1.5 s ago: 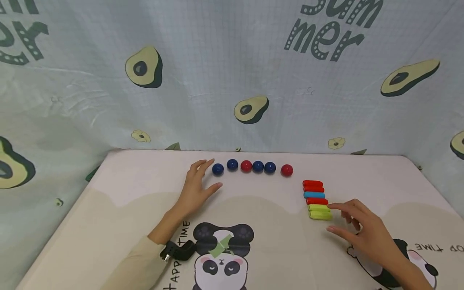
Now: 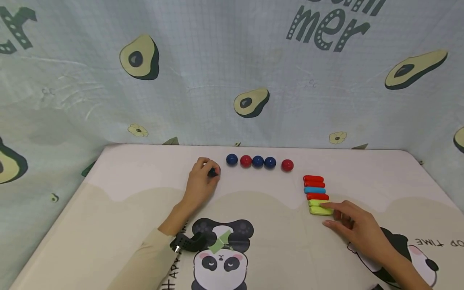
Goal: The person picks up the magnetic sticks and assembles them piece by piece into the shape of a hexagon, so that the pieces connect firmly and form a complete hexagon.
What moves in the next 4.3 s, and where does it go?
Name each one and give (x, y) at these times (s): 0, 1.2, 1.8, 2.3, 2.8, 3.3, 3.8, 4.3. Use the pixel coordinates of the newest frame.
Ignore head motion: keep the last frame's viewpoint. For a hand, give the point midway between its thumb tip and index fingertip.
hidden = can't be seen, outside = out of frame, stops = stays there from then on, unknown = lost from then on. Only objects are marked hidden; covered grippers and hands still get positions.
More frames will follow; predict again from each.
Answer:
dark blue magnetic ball: (212, 172) (224, 188) (243, 216) (245, 220) (233, 226) (226, 223) stops
yellow-green magnetic stick: (321, 211) (306, 213) (272, 215) (265, 218) (250, 217) (243, 213) stops
left hand: (215, 175) (224, 187) (243, 215) (246, 220) (247, 220) (243, 212) stops
right hand: (320, 216) (304, 216) (270, 216) (262, 220) (248, 215) (270, 170) (280, 161) (279, 169)

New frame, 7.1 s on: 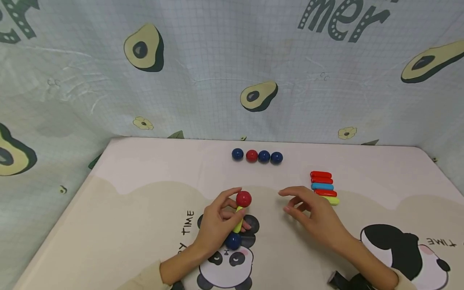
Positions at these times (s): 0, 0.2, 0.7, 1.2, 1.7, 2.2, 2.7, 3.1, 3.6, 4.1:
dark blue magnetic ball: (233, 241) (234, 243) (232, 245) (232, 246) (232, 246) (232, 247) (232, 247) (232, 247) (232, 248) (242, 252)
red magnetic ball: (244, 199) (241, 200) (241, 202) (241, 202) (241, 203) (240, 203) (241, 203) (241, 203) (240, 203) (236, 205)
yellow-green magnetic stick: (331, 201) (330, 201) (328, 201) (328, 204) (317, 201) (283, 198) (268, 197) (262, 198) (257, 199) (251, 196)
right hand: (280, 203) (304, 205) (327, 205) (325, 209) (316, 204) (283, 200) (267, 200) (261, 200) (258, 198) (252, 193)

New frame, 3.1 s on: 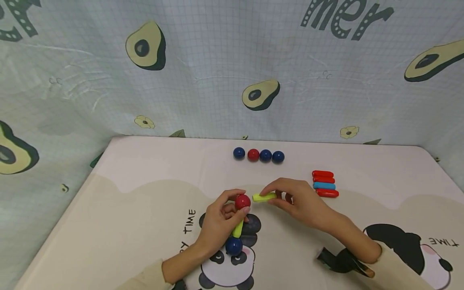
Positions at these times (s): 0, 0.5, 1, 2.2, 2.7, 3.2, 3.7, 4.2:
dark blue magnetic ball: (234, 246) (234, 247) (244, 251) (241, 262) stops
yellow-green magnetic stick: (239, 226) (238, 227) (241, 229) (236, 239) stops
red magnetic ball: (243, 202) (242, 202) (238, 204) (228, 213) stops
yellow-green magnetic stick: (265, 197) (260, 197) (254, 195) (243, 201) stops
dark blue magnetic ball: (278, 157) (278, 157) (278, 157) (278, 157) (281, 159) (273, 168) (264, 179) (258, 186)
right hand: (263, 199) (260, 197) (254, 192) (273, 153) (275, 158) (268, 169) (260, 180) (254, 189)

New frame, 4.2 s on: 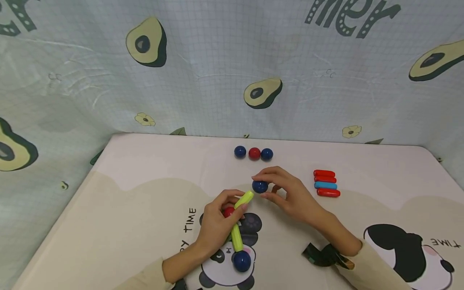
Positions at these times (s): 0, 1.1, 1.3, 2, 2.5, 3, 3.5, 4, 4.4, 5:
dark blue magnetic ball: (241, 261) (250, 267) (253, 271) (255, 278) (254, 278) (254, 279) (254, 279) (255, 276) stops
yellow-green magnetic stick: (236, 238) (241, 243) (242, 247) (240, 255) (240, 256) (240, 257) (240, 256) (241, 255) stops
red magnetic ball: (228, 212) (231, 217) (236, 228) (229, 237) stops
yellow-green magnetic stick: (244, 200) (245, 202) (244, 205) (236, 218) stops
dark blue magnetic ball: (260, 185) (256, 190) (253, 191) (242, 196) (243, 196) (244, 197) (243, 197) (242, 195) stops
red magnetic stick: (328, 193) (328, 193) (328, 193) (328, 193) (327, 194) (328, 194) (329, 197) (305, 193) (277, 193) (262, 192)
right hand: (255, 188) (250, 189) (249, 190) (284, 193) (328, 199) (330, 200) (328, 200) (305, 196) (277, 195) (261, 194)

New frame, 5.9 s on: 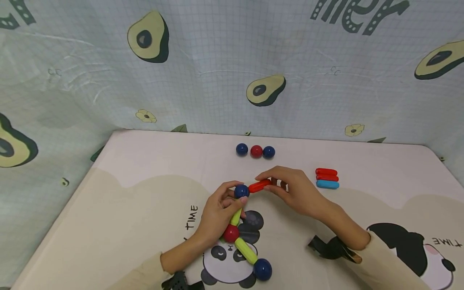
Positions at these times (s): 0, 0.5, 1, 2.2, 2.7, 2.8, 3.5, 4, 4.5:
yellow-green magnetic stick: (246, 251) (247, 258) (246, 259) (247, 259) (247, 258) (247, 258) (247, 257) (247, 259) (248, 266)
red magnetic ball: (231, 234) (228, 244) (227, 247) (226, 248) (226, 247) (226, 247) (227, 246) (227, 247) (226, 256)
yellow-green magnetic stick: (236, 214) (230, 223) (227, 226) (227, 226) (228, 226) (228, 225) (227, 224) (227, 224) (224, 232)
dark blue magnetic ball: (241, 192) (231, 199) (225, 201) (225, 201) (226, 200) (226, 199) (225, 199) (225, 199) (223, 206)
red magnetic stick: (260, 186) (247, 189) (243, 190) (243, 190) (243, 189) (243, 190) (242, 189) (243, 190) (241, 194)
dark blue magnetic ball: (269, 152) (269, 152) (269, 152) (271, 155) (272, 166) (269, 170) (260, 179) (257, 180) (252, 185)
right hand: (258, 186) (246, 188) (259, 170) (267, 153) (266, 166) (264, 170) (255, 178) (254, 180) (249, 184)

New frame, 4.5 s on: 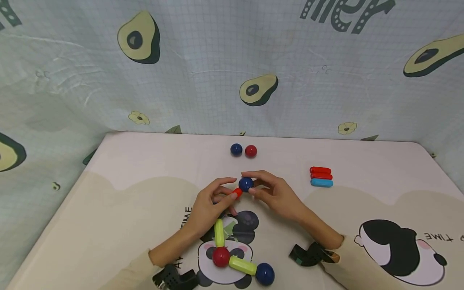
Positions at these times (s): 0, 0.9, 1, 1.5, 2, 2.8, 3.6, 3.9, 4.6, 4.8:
dark blue magnetic ball: (265, 274) (265, 272) (265, 272) (264, 272) (264, 272) (265, 272) (265, 271) (264, 269) (262, 263) (262, 263)
red magnetic ball: (221, 257) (219, 262) (219, 263) (219, 262) (219, 263) (220, 262) (219, 262) (218, 265) (217, 272) (217, 272)
yellow-green magnetic stick: (219, 233) (215, 238) (215, 238) (215, 238) (215, 238) (215, 238) (215, 238) (211, 242) (205, 250) (205, 250)
dark blue magnetic ball: (217, 206) (214, 219) (214, 219) (214, 219) (214, 219) (214, 218) (213, 219) (206, 222) (194, 231) (195, 231)
red magnetic stick: (235, 194) (229, 198) (229, 198) (230, 197) (229, 197) (229, 197) (228, 197) (219, 204) (205, 215) (204, 215)
dark blue magnetic ball: (246, 184) (239, 188) (240, 188) (240, 189) (240, 189) (239, 188) (238, 188) (231, 189) (214, 191) (213, 191)
light blue magnetic stick: (322, 183) (322, 183) (322, 183) (322, 183) (321, 184) (282, 187) (257, 191) (250, 190) (233, 189) (232, 188)
right hand: (244, 184) (312, 182) (321, 184) (326, 187) (323, 189) (285, 190) (260, 193) (252, 192) (240, 184) (246, 170)

